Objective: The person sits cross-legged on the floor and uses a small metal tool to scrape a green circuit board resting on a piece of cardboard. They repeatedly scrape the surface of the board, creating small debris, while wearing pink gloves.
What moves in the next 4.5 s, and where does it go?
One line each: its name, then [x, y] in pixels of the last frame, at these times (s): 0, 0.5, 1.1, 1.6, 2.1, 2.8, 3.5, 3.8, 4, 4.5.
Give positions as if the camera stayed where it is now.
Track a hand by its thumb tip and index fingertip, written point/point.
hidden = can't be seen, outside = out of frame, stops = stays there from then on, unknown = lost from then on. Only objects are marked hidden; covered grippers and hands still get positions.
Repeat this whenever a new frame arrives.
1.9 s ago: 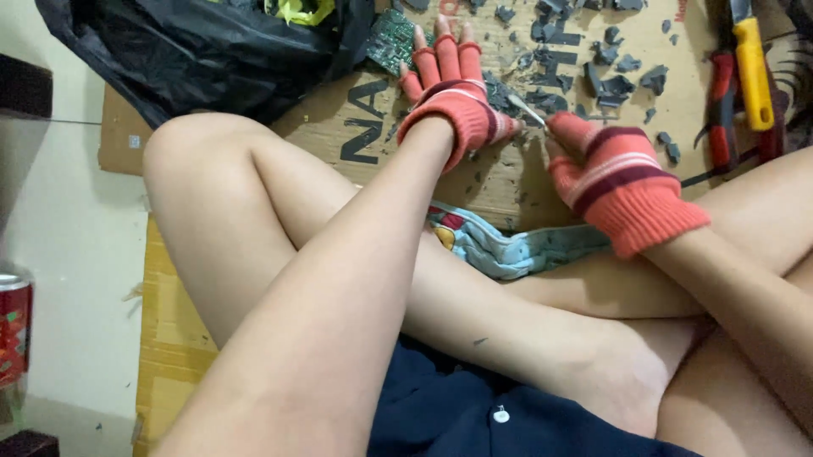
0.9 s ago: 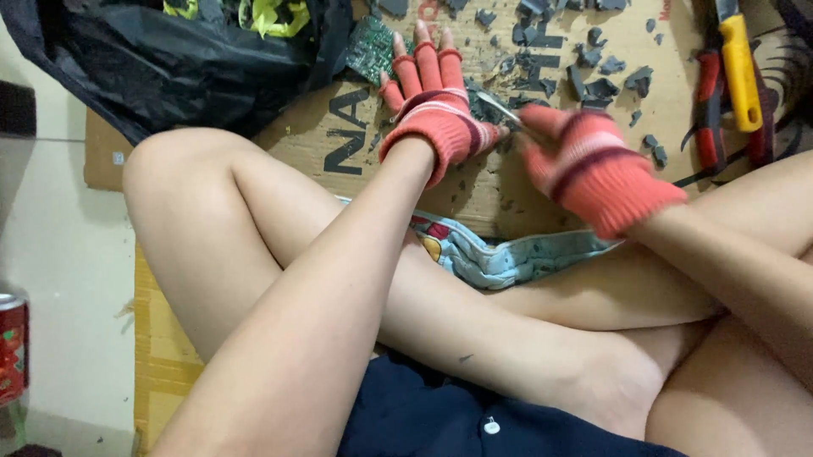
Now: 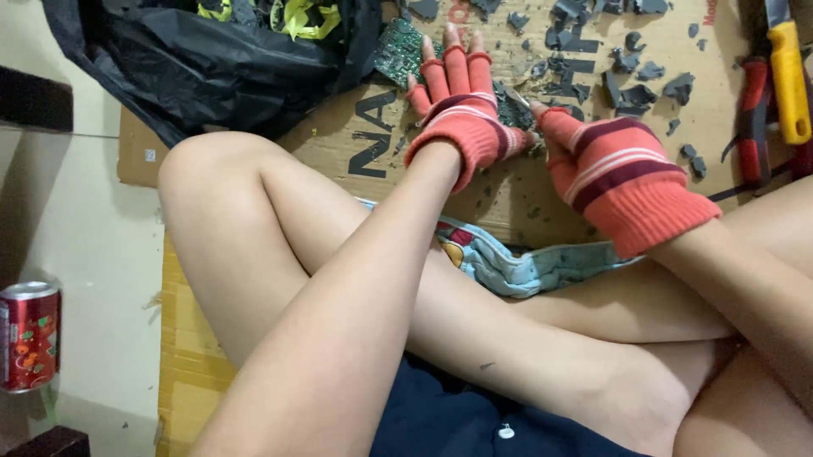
green circuit board: [412, 61] [430, 68] [433, 73] [424, 65] [423, 58] [423, 58] [460, 96] [460, 90] stops
small metal scraping tool: [526, 105] [588, 100] [606, 102] [599, 120] [608, 112] [583, 127] [561, 153] [541, 156] stops
left hand: [534, 135]/[476, 32] [534, 114]/[527, 84] [514, 91]/[520, 79] [518, 96]/[515, 98] [511, 115]/[511, 96] [485, 76]/outside [504, 180]/[437, 53] [523, 169]/[425, 47] stops
right hand: [557, 144]/[538, 103] [613, 140]/[587, 110] [638, 144]/[618, 106] [630, 154]/[608, 122] [643, 150]/[615, 115] [610, 170]/[583, 127] [588, 190]/[570, 152] [577, 196]/[559, 159] [580, 196]/[558, 161] [564, 195]/[552, 182]

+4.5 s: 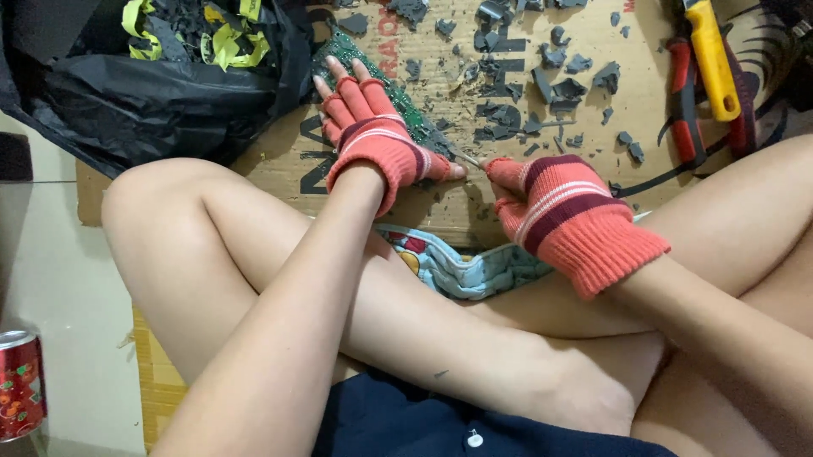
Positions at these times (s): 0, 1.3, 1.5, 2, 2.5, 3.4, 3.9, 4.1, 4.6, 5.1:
green circuit board: [396, 102] [389, 93] [388, 91] [388, 85] [394, 91] stops
small metal scraping tool: [473, 160] [439, 140] [438, 143] [436, 142] [451, 167] [452, 167] [436, 145] [445, 170] [451, 170] [451, 167]
right hand: [504, 196]/[494, 183] [453, 191]/[448, 178] [456, 200]/[449, 186] [446, 198]/[442, 175] [461, 211]/[450, 197] [475, 216]/[470, 203] [461, 195]/[457, 163] [469, 212]/[457, 184] [478, 214]/[465, 186] [474, 219]/[467, 185]

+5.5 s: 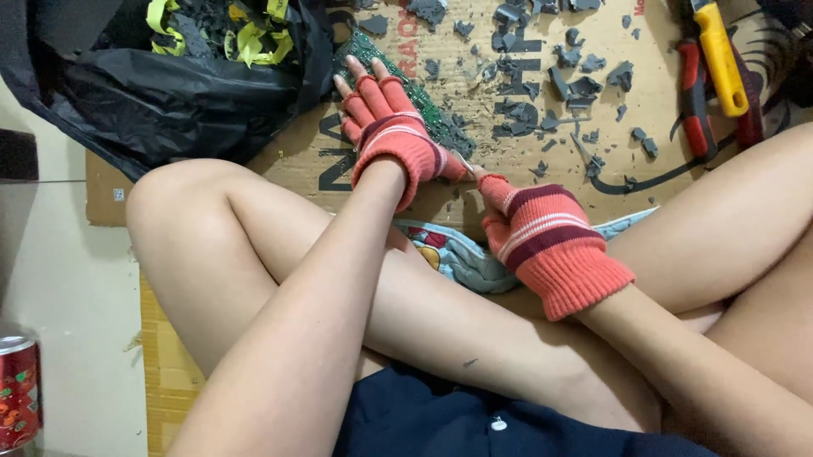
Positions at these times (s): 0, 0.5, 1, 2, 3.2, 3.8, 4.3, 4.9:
green circuit board: [414, 96] [407, 92] [410, 93] [412, 94] [417, 98] [392, 87] stops
small metal scraping tool: [467, 165] [448, 146] [477, 155] [470, 161] [478, 128] [508, 112] [503, 107] [500, 110]
left hand: [471, 167]/[369, 59] [460, 155]/[367, 60] [475, 171]/[369, 59] [472, 164]/[370, 58] [468, 166]/[389, 73] [455, 141]/[448, 129] [459, 128]/[450, 114] [467, 116]/[457, 103]
right hand: [493, 211]/[480, 177] [472, 183]/[462, 180] [500, 197]/[490, 174] [493, 206]/[480, 178] [489, 171]/[489, 141] [516, 159]/[513, 117] [509, 155]/[511, 111] [512, 152]/[509, 110]

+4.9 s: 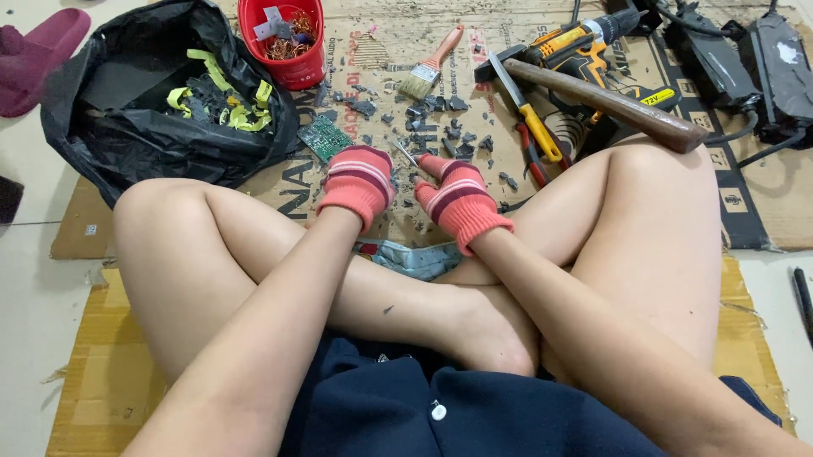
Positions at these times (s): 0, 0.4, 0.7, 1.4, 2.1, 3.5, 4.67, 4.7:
green circuit board: [338, 147] [331, 144] [329, 137] [351, 163] [372, 128] [391, 153] [392, 165] [392, 164]
small metal scraping tool: [408, 154] [408, 156] [415, 151] [454, 143] [407, 157] [443, 141] [426, 166] [424, 169]
left hand: [390, 166]/[383, 159] [381, 158]/[374, 153] [375, 153]/[366, 148] [344, 136]/[333, 136] [338, 83]/[329, 87] [382, 139]/[371, 133] [407, 171]/[374, 142] [407, 171]/[375, 143]
right hand: [418, 179]/[415, 157] [417, 182]/[414, 161] [417, 180]/[417, 154] [455, 171]/[465, 143] [418, 192]/[410, 161] [453, 143]/[450, 154] [438, 185]/[436, 171] [438, 184]/[435, 172]

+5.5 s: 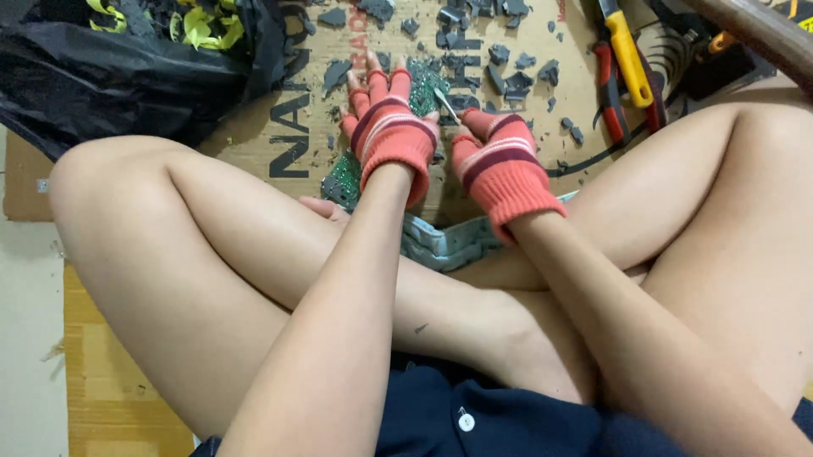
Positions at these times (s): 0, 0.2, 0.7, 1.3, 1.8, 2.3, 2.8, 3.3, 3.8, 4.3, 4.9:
green circuit board: [417, 91] [415, 94] [418, 96] [417, 93] [416, 93] [415, 92] [417, 89] [416, 84] [354, 171] [415, 89] [420, 85]
small metal scraping tool: [450, 109] [453, 113] [454, 111] [453, 109] [442, 98] [432, 89] [430, 92] [434, 95] [437, 97] [441, 100] [441, 81]
left hand: [434, 113]/[401, 65] [434, 113]/[398, 63] [435, 113]/[399, 62] [438, 110]/[402, 65] [437, 113]/[400, 63] [430, 108]/[402, 64] [430, 106]/[399, 68] [422, 104]/[396, 72] [415, 98]/[397, 59] [437, 110]/[394, 63] [435, 112]/[392, 63]
right hand: [464, 137]/[461, 117] [462, 140]/[469, 113] [467, 146]/[465, 121] [468, 139]/[465, 120] [459, 131]/[462, 106] [446, 103]/[435, 83] [444, 113]/[436, 101] [426, 95]/[424, 80] [452, 67]/[452, 56] [463, 122]/[457, 106] [455, 101]/[451, 88]

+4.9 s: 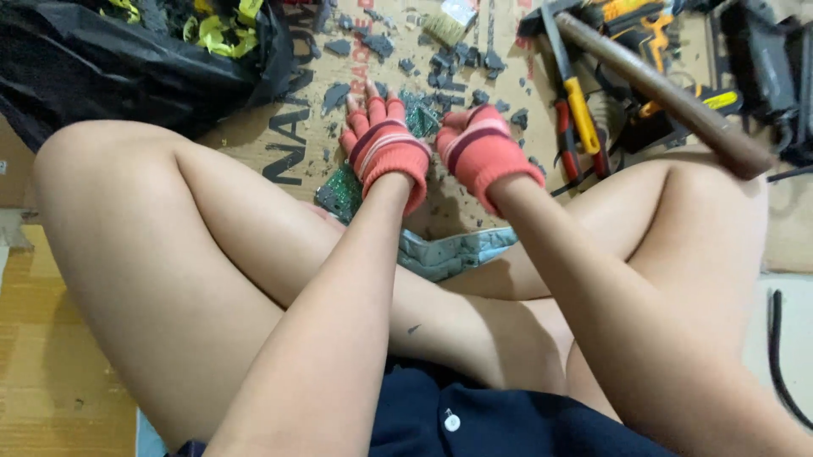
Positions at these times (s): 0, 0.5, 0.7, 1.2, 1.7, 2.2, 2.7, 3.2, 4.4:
green circuit board: [414, 119] [412, 119] [411, 121] [410, 119] [348, 187] [350, 182] [413, 121] stops
small metal scraping tool: [434, 117] [434, 124] [425, 131] [421, 129] [417, 126] hidden hidden hidden hidden
right hand: [446, 135]/[441, 124] [434, 138]/[433, 125] [427, 151]/[423, 136] [424, 136]/[417, 130] [409, 153]/[402, 134] [421, 118]/[414, 92] [463, 129]/[454, 114] [440, 148]/[435, 129] [432, 171]/[430, 146]

